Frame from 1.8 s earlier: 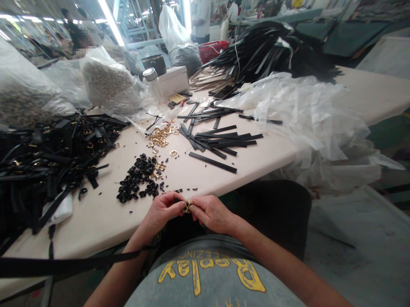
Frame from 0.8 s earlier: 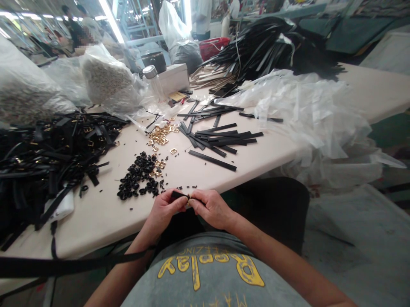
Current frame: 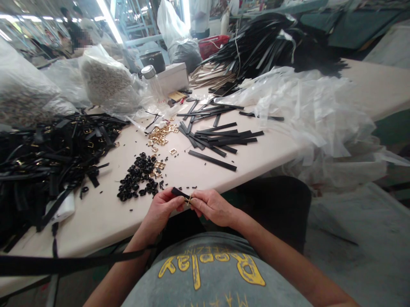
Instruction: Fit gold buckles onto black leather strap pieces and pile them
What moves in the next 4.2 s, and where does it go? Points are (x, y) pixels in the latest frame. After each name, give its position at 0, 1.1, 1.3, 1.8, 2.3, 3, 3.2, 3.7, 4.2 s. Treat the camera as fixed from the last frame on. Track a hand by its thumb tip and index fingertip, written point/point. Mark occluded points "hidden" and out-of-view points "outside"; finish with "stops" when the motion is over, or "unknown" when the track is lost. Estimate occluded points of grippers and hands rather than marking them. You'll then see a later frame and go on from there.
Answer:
black leather strap with gold buckle: (186, 197) (184, 203) (184, 206) (185, 197) (184, 195) (187, 199) (188, 200) (177, 197) (176, 181)
left hand: (185, 198)/(183, 201) (186, 206)/(181, 208) (187, 209)/(181, 209) (186, 199)/(183, 199) (191, 203)/(189, 189) (185, 199)/(191, 192) (188, 201)/(189, 194) (178, 198)/(178, 200) (176, 191)/(176, 193)
right hand: (190, 201)/(195, 212) (187, 208)/(189, 221) (188, 211)/(187, 222) (190, 200)/(197, 210) (190, 201)/(195, 211) (189, 199)/(188, 207) (188, 202)/(190, 209) (180, 191)/(187, 190) (173, 196)/(175, 192)

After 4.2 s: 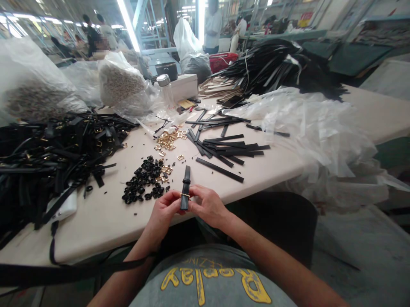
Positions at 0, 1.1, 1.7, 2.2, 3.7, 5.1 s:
black leather strap with gold buckle: (186, 188) (180, 176) (183, 178) (180, 176) (185, 204) (189, 201)
small black keeper loop: hidden hidden (156, 192) (177, 188) hidden hidden
left hand: (186, 198)/(185, 200) (163, 188)/(166, 187) (163, 189)/(162, 193) (176, 191)/(175, 194) (186, 210)/(184, 208) (189, 205)/(189, 206)
right hand: (183, 203)/(183, 199) (188, 194)/(185, 199) (187, 193)/(186, 198) (185, 192)/(182, 196) (186, 206)/(184, 211) (187, 202)/(187, 210)

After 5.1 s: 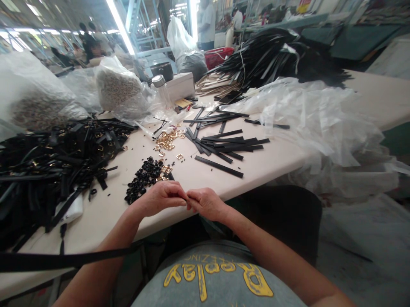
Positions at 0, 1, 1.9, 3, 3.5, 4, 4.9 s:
black leather strap with gold buckle: (188, 199) (174, 180) (178, 179) (170, 183) stops
left hand: (187, 202)/(188, 204) (185, 195)/(188, 195) (184, 195)/(187, 195) (178, 188)/(180, 184) (183, 190)/(185, 186) (185, 193)/(187, 193) (188, 189)/(192, 186)
right hand: (187, 200)/(187, 208) (189, 198)/(187, 203) (189, 198)/(186, 201) (187, 194)/(183, 196) (186, 195)/(184, 198) (186, 196)/(188, 201) (188, 191)/(184, 196)

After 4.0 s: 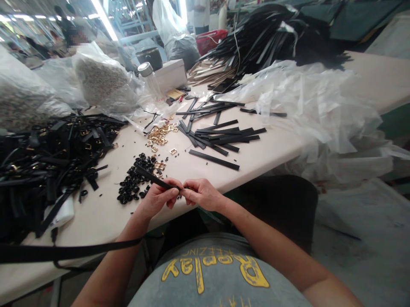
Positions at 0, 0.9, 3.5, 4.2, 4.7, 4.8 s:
black leather strap piece: (214, 159) (214, 159) (204, 160) (175, 196) (177, 201) (175, 200)
left hand: (178, 190)/(181, 189) (181, 185)/(186, 181) (88, 214)/(90, 206) (163, 185)/(165, 175) (163, 191)/(163, 180) (155, 189)/(163, 180)
right hand: (180, 192)/(182, 198) (181, 188)/(178, 193) (214, 161)/(214, 158) (196, 191)/(192, 187) (183, 207)/(181, 201) (181, 206)/(184, 206)

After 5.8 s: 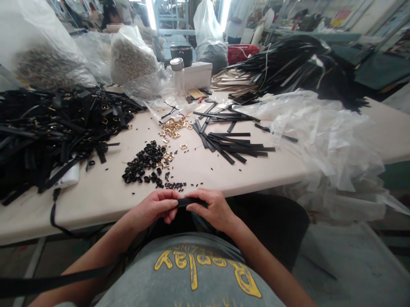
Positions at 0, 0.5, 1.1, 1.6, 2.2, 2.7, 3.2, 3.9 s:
black leather strap piece: (191, 202) (189, 200) (186, 203) (190, 192) (185, 200) (179, 206) (182, 205) (189, 198)
left hand: (180, 202)/(181, 203) (177, 199)/(175, 204) (180, 203)/(183, 197) (178, 195)/(177, 199) (178, 198)/(177, 205) (172, 202)/(172, 213) (150, 170)/(154, 171) (158, 178)/(157, 181)
right hand: (185, 208)/(183, 200) (185, 205)/(182, 198) (183, 203)/(184, 205) (192, 194)/(190, 196) (186, 202)/(183, 196) (179, 204)/(180, 208) (181, 204)/(184, 209) (185, 198)/(186, 202)

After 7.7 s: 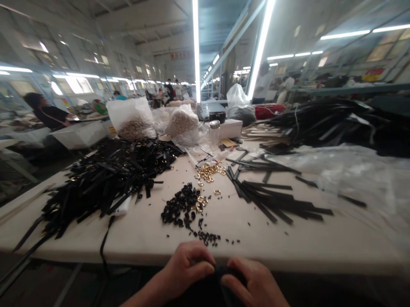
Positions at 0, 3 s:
left hand: (212, 270)/(213, 268) (174, 230)/(174, 225)

